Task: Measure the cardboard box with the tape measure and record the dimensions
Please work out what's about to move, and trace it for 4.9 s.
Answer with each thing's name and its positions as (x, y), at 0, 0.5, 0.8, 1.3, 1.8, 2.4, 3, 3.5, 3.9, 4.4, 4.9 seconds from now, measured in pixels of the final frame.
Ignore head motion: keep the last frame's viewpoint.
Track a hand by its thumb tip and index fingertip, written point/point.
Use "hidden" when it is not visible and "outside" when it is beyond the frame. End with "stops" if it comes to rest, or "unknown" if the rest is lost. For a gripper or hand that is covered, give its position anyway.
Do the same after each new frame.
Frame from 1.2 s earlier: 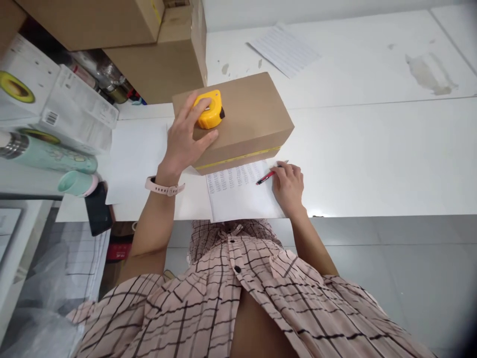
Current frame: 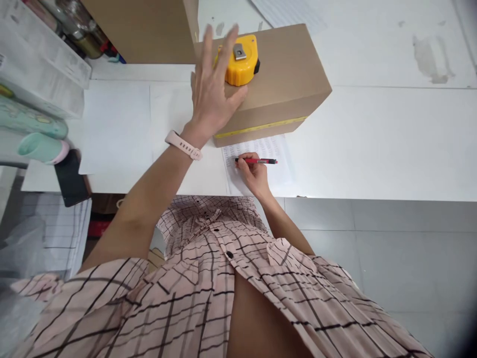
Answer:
red and black pen: (256, 161) (253, 158) (254, 157) (249, 158) (246, 162) (247, 164) (247, 164) (248, 164) (249, 164) (250, 163) (253, 164)
left hand: (240, 88)/(230, 32) (238, 200)/(238, 179) (236, 196)/(236, 179) stops
right hand: (241, 158)/(239, 161) (242, 159)/(242, 159) (242, 159)/(242, 159) (231, 162)/(236, 164) (231, 164)/(236, 170) stops

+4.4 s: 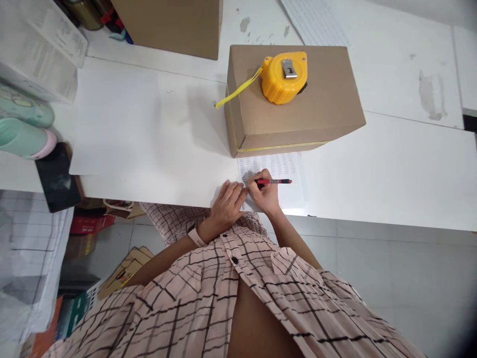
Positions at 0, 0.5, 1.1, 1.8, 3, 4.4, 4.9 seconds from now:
yellow tape measure: (284, 78) (284, 78) (284, 78) (289, 73) (186, 88) (320, 177) (331, 187)
red and black pen: (271, 181) (273, 182) (325, 182) (322, 180) outside stops
left hand: (252, 212)/(247, 189) (252, 212)/(247, 189) (239, 181)/(236, 159) (291, 103)/(302, 60) (196, 67)/(184, 64) (352, 168)/(318, 161) (364, 178)/(328, 169)
right hand: (250, 179)/(256, 184) (250, 180)/(256, 184) (325, 177)/(323, 165) (330, 177)/(328, 163) (371, 69)/(378, 66) (287, 16)/(278, 39) (283, 35)/(289, 52)

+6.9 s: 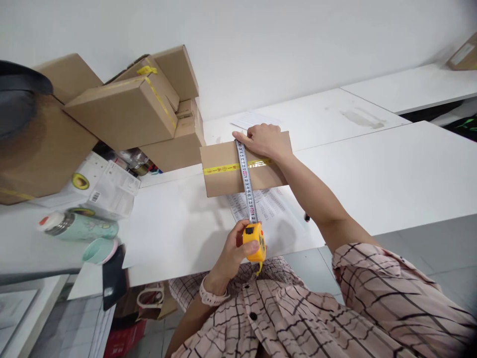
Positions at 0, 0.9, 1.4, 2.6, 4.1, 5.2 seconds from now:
yellow tape measure: (254, 242) (252, 238) (253, 242) (207, 235) (228, 168) (228, 168)
red and black pen: (307, 217) (307, 217) (307, 217) hidden (325, 206) (257, 210)
left hand: (259, 243)/(257, 227) (264, 244)/(253, 226) (265, 250)/(255, 229) (218, 235)/(202, 226) (254, 210)/(255, 201) (265, 240)/(256, 221)
right hand: (233, 129)/(247, 142) (233, 134)/(248, 142) (234, 132)/(247, 143) (294, 186)/(292, 184) (327, 197)/(323, 190) (245, 210)/(249, 211)

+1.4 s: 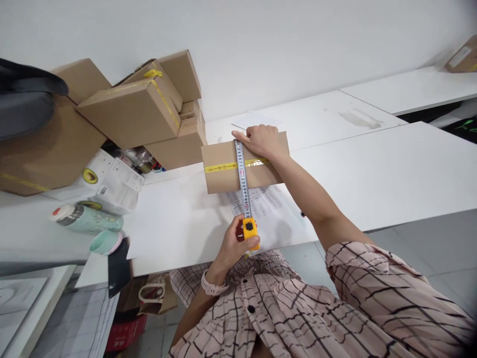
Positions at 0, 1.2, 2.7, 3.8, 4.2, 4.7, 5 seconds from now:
yellow tape measure: (250, 233) (207, 228) (225, 167) stops
red and black pen: (303, 213) hidden (319, 201) (257, 204) (258, 202) stops
left hand: (260, 239)/(252, 222) (217, 228)/(202, 220) (251, 204)/(253, 196) (262, 234)/(255, 216) (260, 232)/(254, 217) stops
right hand: (233, 130)/(246, 141) (291, 183)/(289, 181) (321, 193)/(318, 186) (244, 205)/(247, 206) (246, 204)/(253, 209) stops

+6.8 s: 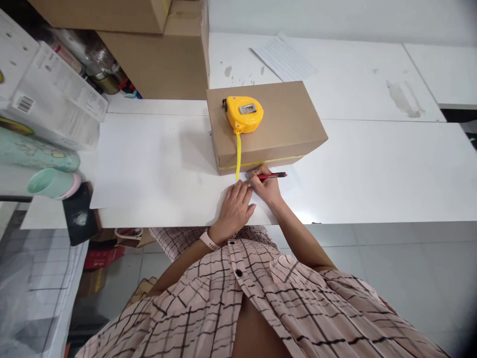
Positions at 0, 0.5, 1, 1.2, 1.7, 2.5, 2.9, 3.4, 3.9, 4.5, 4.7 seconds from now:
yellow tape measure: (244, 114) (244, 114) (244, 114) (244, 114) (244, 114) (247, 136) (261, 233) (248, 244) (170, 154) (178, 129) (178, 129)
red and black pen: (269, 176) (275, 175) (338, 202) (317, 189) (302, 182) stops
left hand: (254, 204)/(252, 188) (254, 204)/(253, 188) (247, 211)/(247, 197) (246, 212)/(247, 199) (201, 164)/(194, 150) (258, 152)/(251, 117) (247, 248)/(249, 183) (234, 251)/(249, 202) (165, 147)/(176, 135) (175, 119)/(181, 116) (176, 119)/(182, 116)
right hand: (252, 173)/(257, 179) (255, 172)/(262, 180) (331, 176)/(324, 172) (311, 179)/(310, 169) (320, 177)/(322, 159) (307, 186)/(300, 177) (280, 203)/(254, 199) (264, 222)/(265, 223) (356, 117)/(349, 134) (305, 111)/(298, 117) (304, 112)/(301, 116)

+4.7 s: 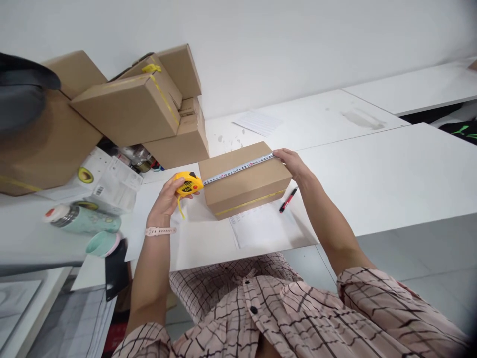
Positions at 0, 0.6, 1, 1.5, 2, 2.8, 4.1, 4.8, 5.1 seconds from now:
yellow tape measure: (189, 184) (186, 180) (186, 180) (184, 182) (188, 196) (272, 227) (207, 196) (266, 226) (266, 227)
cardboard box with yellow tape stripe: (244, 180) (244, 180) (244, 180) (244, 180) (244, 180) (244, 180) (245, 169) (236, 161) (235, 161)
left hand: (187, 178)/(191, 175) (185, 175)/(188, 173) (184, 174)/(188, 172) (181, 177)/(186, 175) (188, 200)/(189, 189) (276, 234)/(275, 209) (217, 200)/(202, 175) (277, 235)/(271, 207) (277, 237)/(271, 208)
right hand: (272, 153)/(273, 155) (273, 153)/(272, 154) (272, 155)/(269, 148) (270, 157)/(271, 151) (275, 153)/(279, 155) (234, 151)/(242, 155) (256, 128)/(258, 141) (238, 122)/(247, 135) (237, 127)/(247, 135)

